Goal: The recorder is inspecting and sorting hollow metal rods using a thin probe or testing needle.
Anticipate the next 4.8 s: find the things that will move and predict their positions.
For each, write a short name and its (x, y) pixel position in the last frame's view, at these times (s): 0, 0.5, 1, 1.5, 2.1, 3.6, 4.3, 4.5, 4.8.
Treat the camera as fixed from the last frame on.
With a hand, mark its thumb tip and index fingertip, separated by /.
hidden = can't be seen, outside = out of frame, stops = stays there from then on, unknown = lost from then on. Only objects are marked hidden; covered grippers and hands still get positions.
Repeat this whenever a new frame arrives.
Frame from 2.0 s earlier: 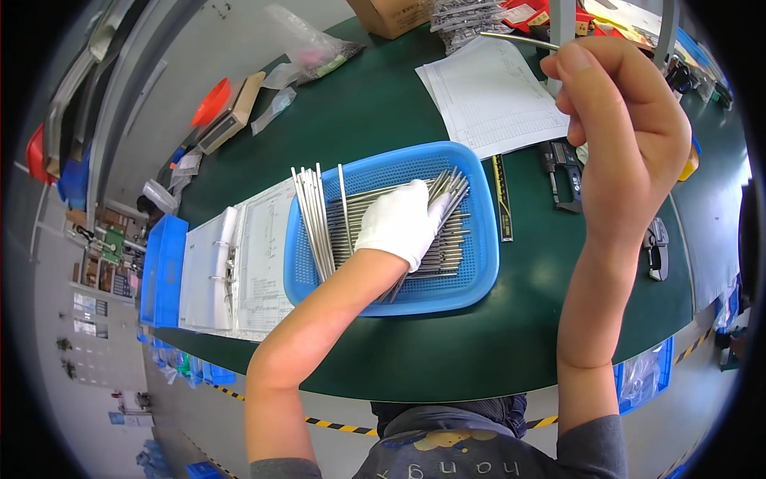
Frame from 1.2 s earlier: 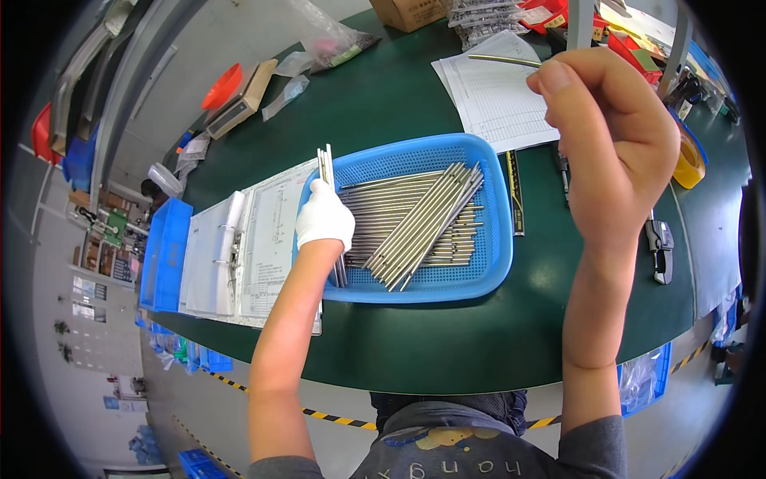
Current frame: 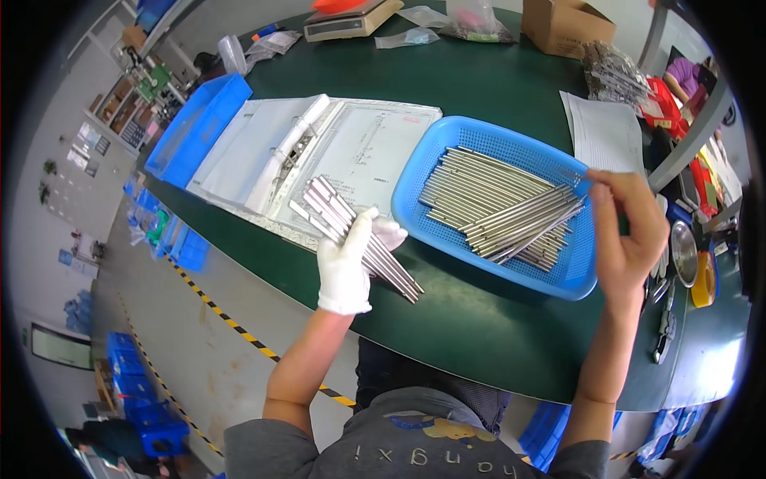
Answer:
thin metal probe needle: (579, 178) (388, 224) (374, 219) (369, 216) (363, 222) (367, 223) (361, 220) stops
bundle of hollow metal rods: (359, 239) (382, 271) (378, 268) (377, 266) stops
left hand: (369, 222)/(375, 214) (388, 240)/(398, 226) (394, 246)/(404, 233) (394, 246)/(402, 236) (393, 251)/(399, 241) (382, 248)/(392, 237) (381, 250)/(396, 236) (381, 250)/(397, 235) (388, 243)/(394, 234)
right hand: (595, 187)/(592, 178) (402, 227)/(404, 224) (388, 215)/(382, 212) (382, 216)/(377, 213) (382, 227)/(382, 223) (384, 227)/(384, 222) (376, 217)/(380, 216) stops

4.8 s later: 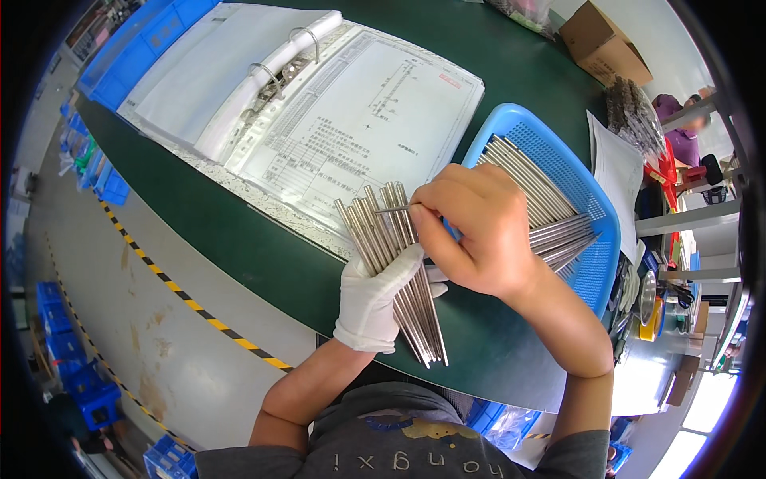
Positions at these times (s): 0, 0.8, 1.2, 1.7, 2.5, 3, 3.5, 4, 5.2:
left hand: (413, 242)/(415, 226) (414, 241)/(416, 230) (422, 234)/(424, 228) (415, 243)/(410, 230) (413, 242)/(410, 230) (412, 239)/(409, 220) (401, 237)/(408, 220) (397, 241)/(403, 216) (393, 228)/(408, 216)
right hand: (422, 212)/(429, 213) (418, 223)/(425, 221) (416, 209)/(410, 197) (413, 226)/(409, 214) (411, 225)/(417, 221) (413, 225)/(423, 220) (407, 217)/(421, 215) (408, 239)/(416, 238) (407, 217)/(428, 221)

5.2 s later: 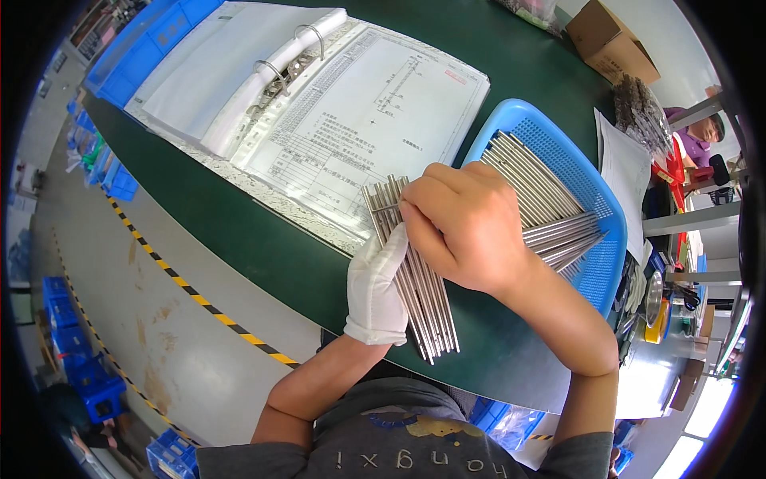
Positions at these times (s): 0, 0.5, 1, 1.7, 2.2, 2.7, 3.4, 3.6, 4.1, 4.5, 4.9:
thin metal probe needle: (387, 207) (390, 209) (580, 247) (609, 274) (433, 304) (442, 280) (505, 365) (494, 353) (482, 326) (471, 303) (411, 198)
bundle of hollow metal rods: (412, 267) (412, 269) (410, 269) (423, 298) (441, 290) (452, 284) (408, 332) (466, 325) (394, 267) (409, 275) (410, 265)
left hand: (397, 222)/(412, 211) (393, 222)/(410, 210) (403, 214)/(422, 195) (454, 244)/(433, 291) (504, 269)/(496, 254) (427, 288)/(477, 330) (399, 294)/(416, 330) (497, 326)/(469, 323) (405, 237)/(407, 220) (416, 247)/(424, 229) (413, 244)/(427, 224)
right hand: (410, 212)/(431, 216) (420, 211)/(432, 214) (591, 256)/(592, 263) (617, 291)/(622, 288) (488, 312)/(483, 303) (494, 298)/(484, 299) (512, 370)/(513, 365) (505, 354)/(508, 347) (487, 338)/(491, 330) (488, 308)/(496, 302) (431, 194)/(431, 188)

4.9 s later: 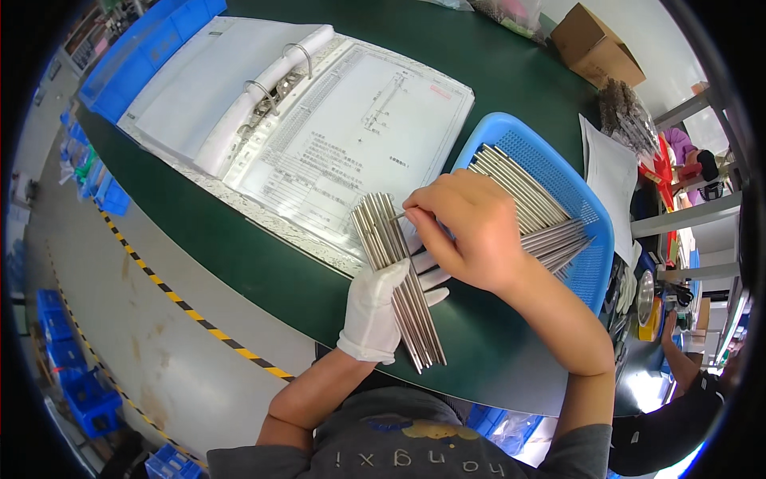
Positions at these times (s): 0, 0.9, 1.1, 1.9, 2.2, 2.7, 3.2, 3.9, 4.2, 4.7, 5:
thin metal probe needle: (399, 216) (405, 213) (408, 215) (401, 218) (398, 219) (398, 217) (397, 215) (385, 220) stops
left hand: (402, 259)/(416, 239) (406, 263)/(412, 238) (411, 266)/(418, 243) (417, 258)/(415, 240) (417, 257)/(415, 239) (420, 253)/(414, 242) (410, 257)/(411, 233) (402, 267)/(407, 238) stops
right hand: (418, 211)/(417, 205) (420, 213)/(427, 209) (422, 215)/(430, 210) (422, 229)/(432, 227) (416, 220)/(426, 214) (412, 232)/(421, 230) (417, 215)/(429, 214) (403, 218)/(417, 218) (391, 216)/(412, 220) (401, 215)/(418, 211) (397, 223)/(414, 219)

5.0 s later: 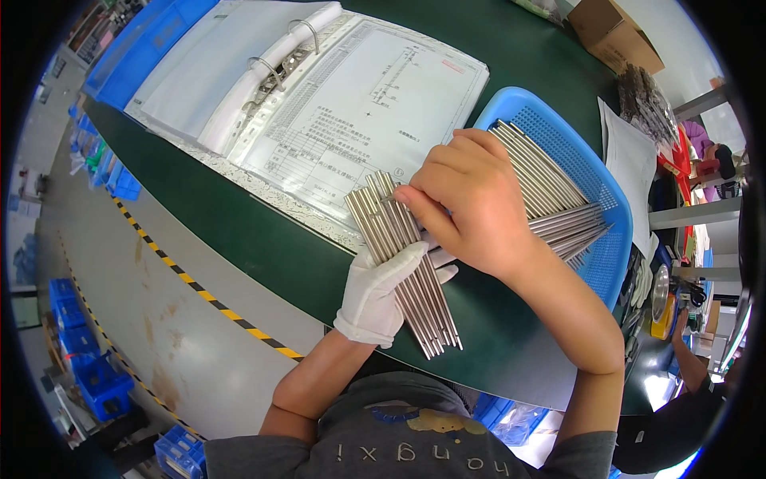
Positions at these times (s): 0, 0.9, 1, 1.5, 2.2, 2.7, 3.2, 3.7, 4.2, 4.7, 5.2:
thin metal probe needle: (389, 198) (386, 209) (385, 209) (383, 206) (379, 208) (377, 210) (372, 212) (373, 212) (374, 212) (366, 217) (438, 284)
bundle of hollow metal rods: (405, 263) (410, 264) (409, 265) (407, 265) (409, 265) (404, 265) (403, 266) (409, 264) (407, 266) (405, 269) (409, 280)
left hand: (415, 246)/(423, 219) (419, 238)/(418, 222) (420, 237)/(419, 223) (420, 235)/(423, 226) (414, 235)/(417, 222) (400, 238)/(410, 211) (407, 245)/(415, 216) (416, 271)/(421, 223) (415, 270)/(419, 230) (418, 263)/(422, 230) (403, 260)/(408, 217)
right hand: (405, 198)/(423, 195) (408, 213)/(414, 208) (406, 214)/(410, 211) (402, 206)/(411, 200) (404, 214)/(408, 208) (399, 205)/(405, 200) (394, 206)/(409, 202) (376, 219)/(400, 207) (398, 213)/(415, 204) (383, 212)/(398, 204) (374, 205)/(404, 205)

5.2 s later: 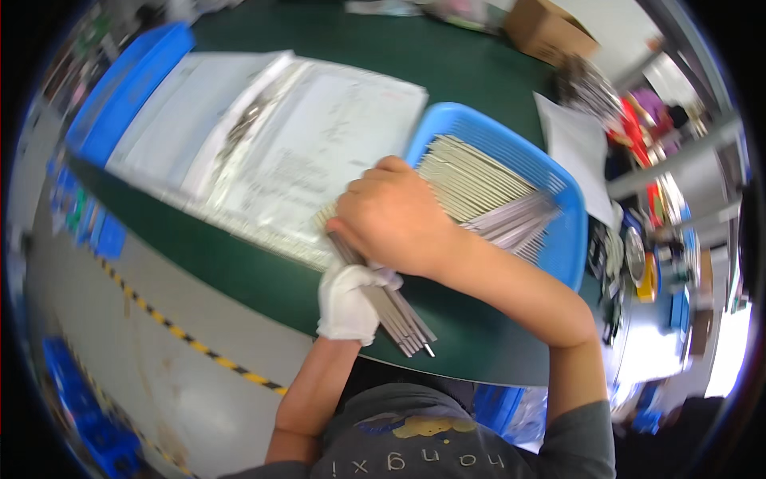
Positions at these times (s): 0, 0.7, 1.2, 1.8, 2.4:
thin metal probe needle: (403, 286) (488, 339) (493, 345) (485, 341) (467, 326)
bundle of hollow metal rods: (376, 285) (605, 172) (529, 199) (528, 221) (528, 221)
left hand: (372, 273)/(370, 235) (552, 127)/(534, 136) (522, 179)/(500, 179) (509, 211)/(492, 179) (492, 225)/(469, 199)
right hand: (336, 226)/(362, 223) (497, 339)/(516, 344) (496, 347)/(511, 349) (491, 344)/(510, 345) (474, 333)/(489, 332)

